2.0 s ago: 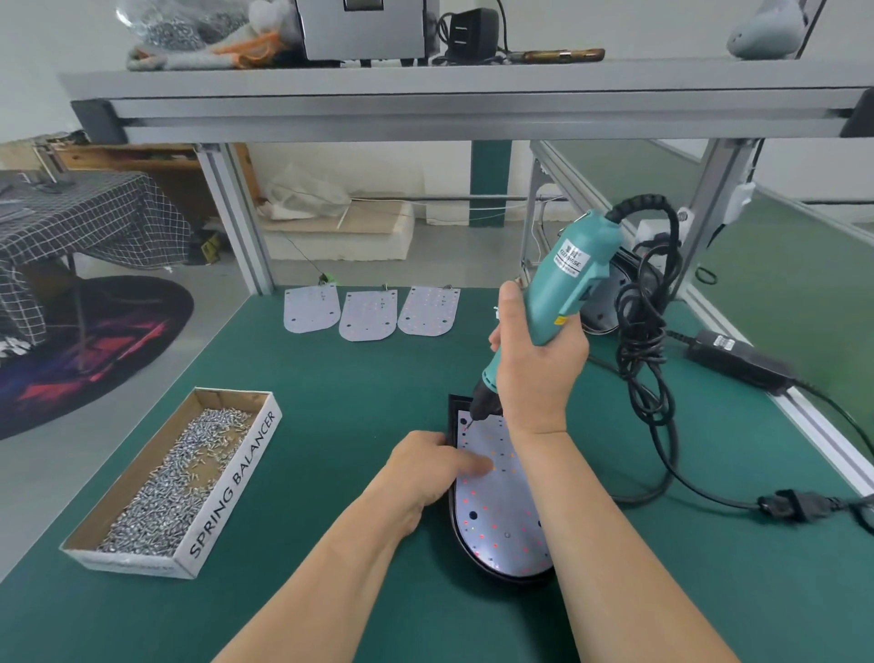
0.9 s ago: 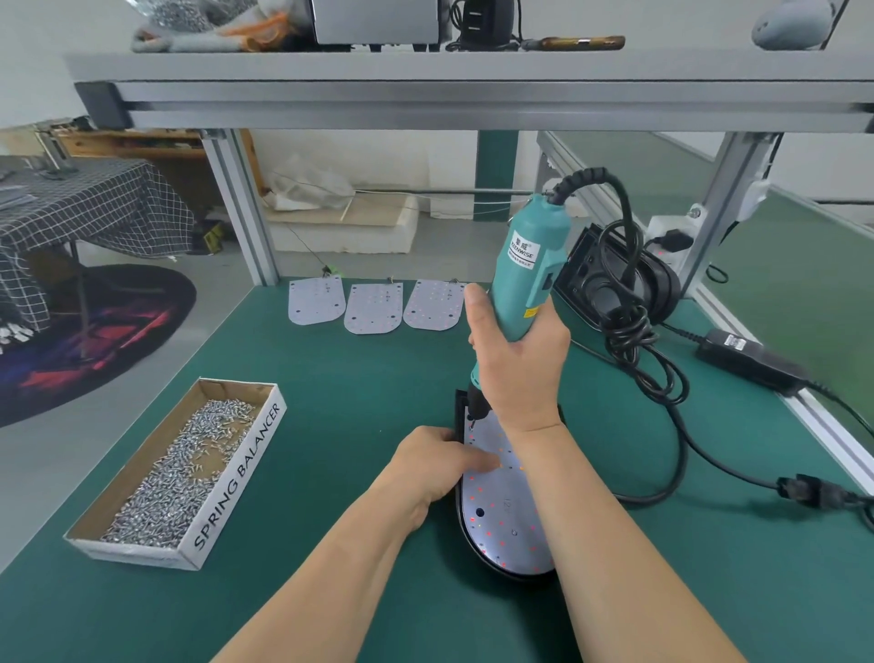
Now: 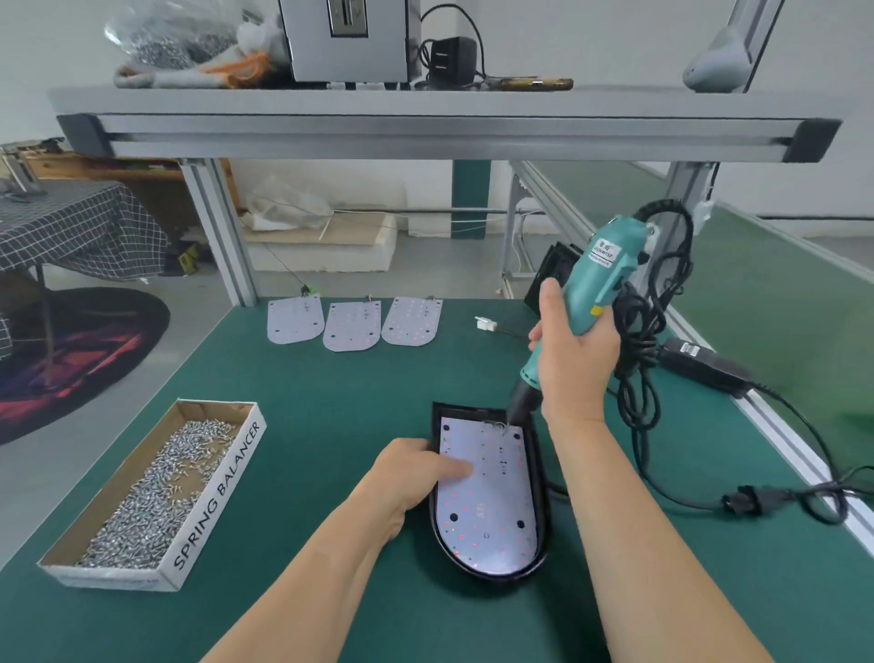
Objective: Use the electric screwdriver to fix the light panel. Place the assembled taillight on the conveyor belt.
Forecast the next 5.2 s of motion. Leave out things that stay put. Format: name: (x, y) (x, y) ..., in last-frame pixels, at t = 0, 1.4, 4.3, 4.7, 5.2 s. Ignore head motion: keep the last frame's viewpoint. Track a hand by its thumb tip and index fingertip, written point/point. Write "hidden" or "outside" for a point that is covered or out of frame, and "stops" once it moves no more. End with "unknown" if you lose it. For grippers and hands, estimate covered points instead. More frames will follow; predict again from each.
teal electric screwdriver: (580, 308) (675, 411) stops
assembled taillight with LED panel: (489, 489) (474, 462) outside outside hidden
black taillight housing: (553, 280) (553, 280) (553, 280) (548, 306) (541, 340)
left hand: (467, 473)/(464, 467) (458, 450)/(458, 456) unknown
right hand: (546, 282)/(555, 304) (526, 415)/(526, 439) unknown

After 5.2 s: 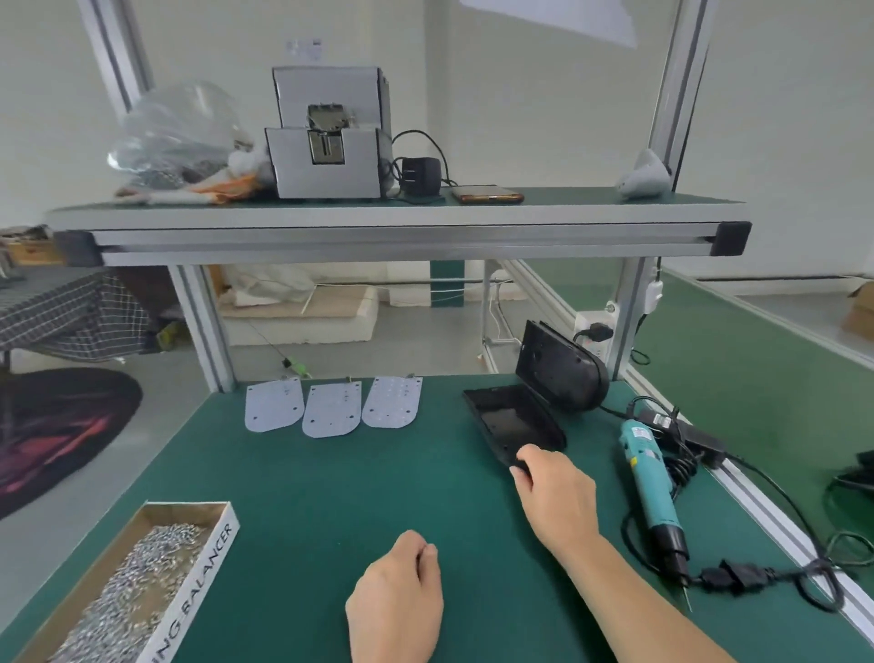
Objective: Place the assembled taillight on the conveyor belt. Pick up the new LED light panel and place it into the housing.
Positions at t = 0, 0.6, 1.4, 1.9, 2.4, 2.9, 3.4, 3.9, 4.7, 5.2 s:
black taillight housing: (513, 421) (443, 458) (436, 445) (431, 428) (435, 429) (452, 439) (463, 447) (448, 477) (456, 630) (456, 630)
white LED panel with black cable: (273, 405) (273, 405) (273, 405) (276, 400) (266, 413) (246, 418) (249, 383) (272, 388) (234, 138) (279, 461)
left hand: (420, 532)/(418, 557) (145, 534)/(175, 480) (255, 420)/(243, 406) (297, 411)/(249, 411) (292, 412)/(229, 409) (242, 430)/(235, 430) (233, 399)/(256, 380) (259, 427)/(291, 387) (286, 182)/(373, 190) (292, 484)/(305, 480)
right hand: (518, 471)/(524, 467) (471, 512)/(477, 510) (468, 496)/(478, 504) (460, 485)/(471, 504) (463, 492)/(470, 501) (469, 504)/(474, 502) (470, 506)/(473, 501) (480, 516)/(470, 515) (413, 484)/(404, 472) (494, 364)/(472, 366)

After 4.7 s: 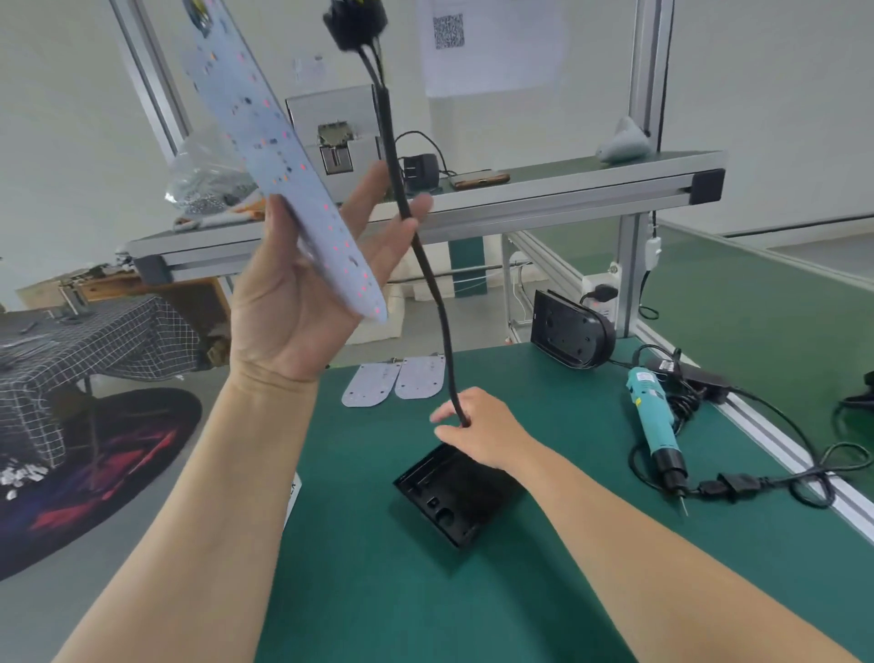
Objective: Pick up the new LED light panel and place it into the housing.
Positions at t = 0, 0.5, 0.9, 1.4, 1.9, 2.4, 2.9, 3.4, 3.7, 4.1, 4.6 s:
black taillight housing: (459, 492) (459, 492) (459, 492) (459, 492) (459, 492) (459, 492) (505, 438) (493, 449) (492, 418) (472, 459) (483, 469)
white LED panel with black cable: (280, 164) (332, 414) (362, 472) (365, 451) (379, 433) (387, 424) (388, 410) (335, 396) (427, 419) (447, 414) (444, 435)
left hand: (315, 189)/(372, 185) (343, 429)/(354, 429) (368, 485)/(377, 484) (369, 461)/(379, 469) (378, 444)/(397, 435) (380, 433)/(403, 421) (390, 422)/(403, 418) (343, 407)/(360, 402) (416, 434)/(437, 416) (433, 425)/(459, 414) (437, 438)/(462, 431)
right hand: (442, 430)/(434, 422) (498, 321)/(480, 324) (467, 353)/(454, 378) (458, 357)/(447, 389) (471, 370)/(496, 419) (448, 389)/(486, 427) (477, 402)/(448, 402) (493, 422)/(522, 436) (523, 413)/(520, 438) (491, 437)/(485, 410) (489, 449)/(479, 444)

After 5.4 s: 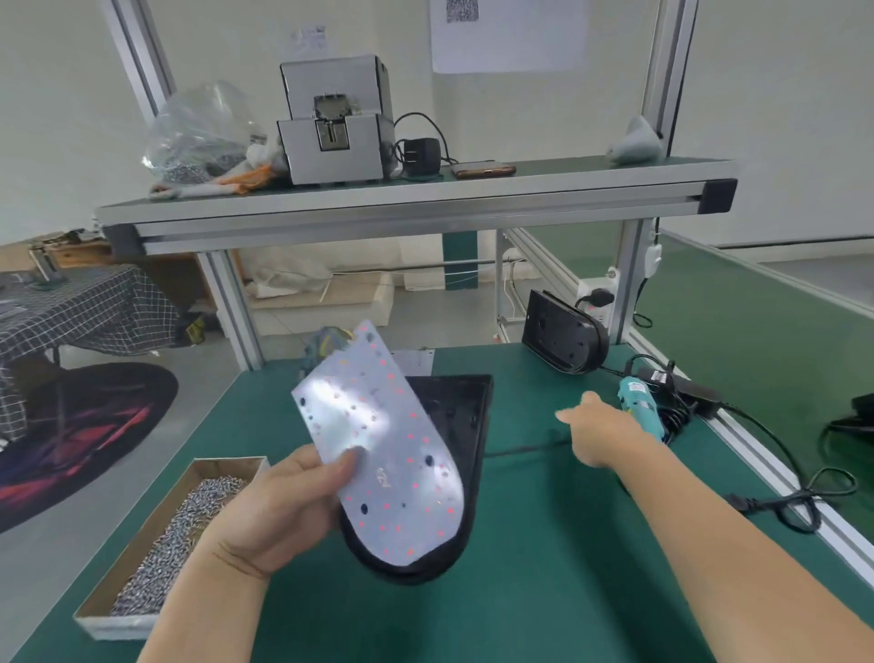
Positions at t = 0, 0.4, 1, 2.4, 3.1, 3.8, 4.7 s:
black taillight housing: (440, 465) (444, 493) (430, 397) (443, 428) (451, 511) (448, 464) (468, 492)
white LED panel with black cable: (381, 444) (434, 452) (473, 485) (451, 498) (451, 487) (450, 539) (448, 487)
left hand: (364, 452)/(397, 438) (417, 449)/(445, 444) (442, 464)/(453, 467) (439, 466)/(402, 502) (443, 470)/(450, 476) (445, 524)/(456, 519) (428, 463)/(432, 452)
right hand: (593, 435)/(567, 418) (466, 458)/(485, 457) (466, 363)/(474, 368) (499, 436)/(459, 434) (505, 442)/(470, 444) (485, 459)/(487, 434) (466, 413)/(493, 430)

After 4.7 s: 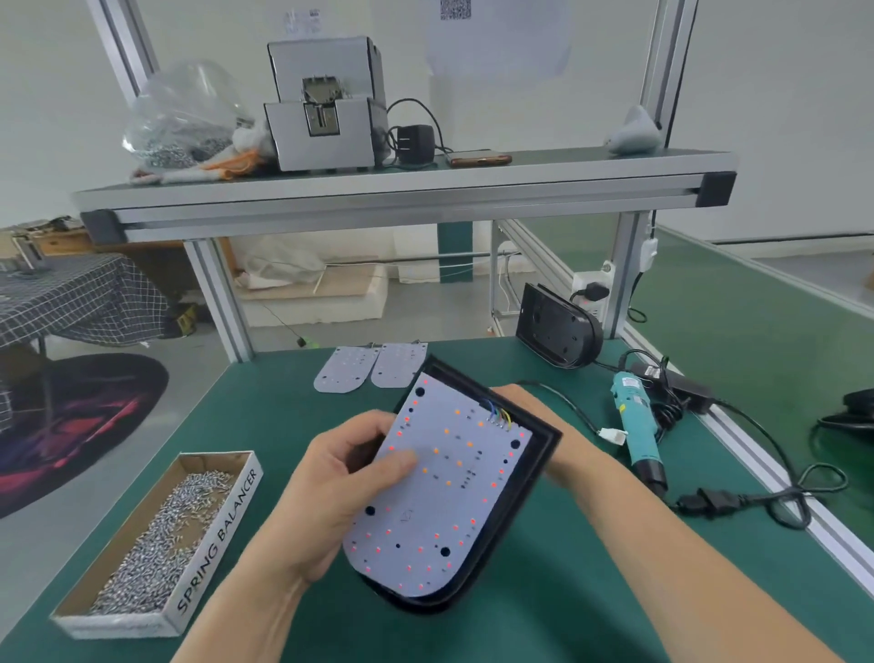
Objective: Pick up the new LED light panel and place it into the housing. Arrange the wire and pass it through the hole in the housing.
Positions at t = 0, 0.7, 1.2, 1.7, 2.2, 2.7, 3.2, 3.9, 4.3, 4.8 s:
black taillight housing: (457, 489) (452, 467) (416, 435) (452, 424) (444, 432) (416, 456) (436, 477) (433, 485) (429, 477) (416, 471)
white LED panel with black cable: (437, 485) (450, 468) (413, 437) (448, 426) (444, 433) (419, 456) (438, 476) (429, 485) (427, 478) (423, 475)
left hand: (416, 461)/(421, 448) (412, 439)/(431, 411) (382, 432)/(390, 402) (426, 476)/(420, 430) (417, 485)/(417, 452) (413, 443)/(402, 425) (440, 440)/(436, 434) (423, 450)/(419, 443) (412, 414)/(417, 397) (396, 413)/(400, 401)
right hand: (457, 408)/(485, 426) (485, 419)/(494, 377) (428, 432)/(454, 352) (477, 398)/(471, 373) (470, 403)/(479, 363) (443, 428)/(434, 403) (449, 430)/(427, 434) (452, 416)/(454, 426) (462, 410)/(455, 426) (454, 420)/(452, 433)

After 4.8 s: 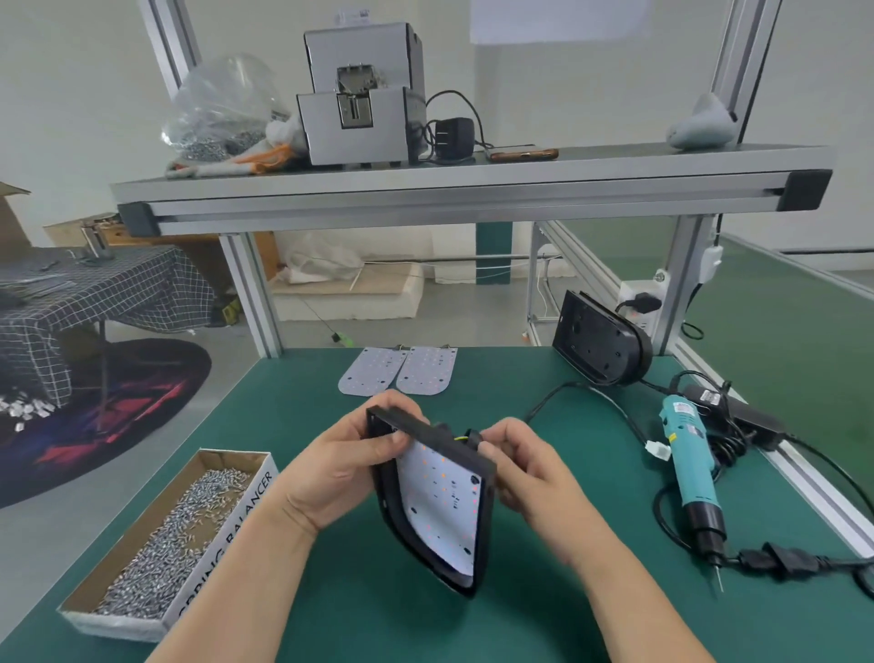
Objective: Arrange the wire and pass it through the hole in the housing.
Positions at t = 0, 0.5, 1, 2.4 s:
black taillight housing: (432, 498) (417, 485) (427, 534) (465, 483)
white LED panel with black cable: (440, 503) hidden hidden (454, 476)
left hand: (413, 432)/(418, 417) (358, 450)/(405, 417) (473, 460)/(447, 465) (398, 399)/(416, 356)
right hand: (477, 443)/(475, 456) (474, 457)/(463, 472) (457, 455)/(463, 479) (477, 412)/(497, 441)

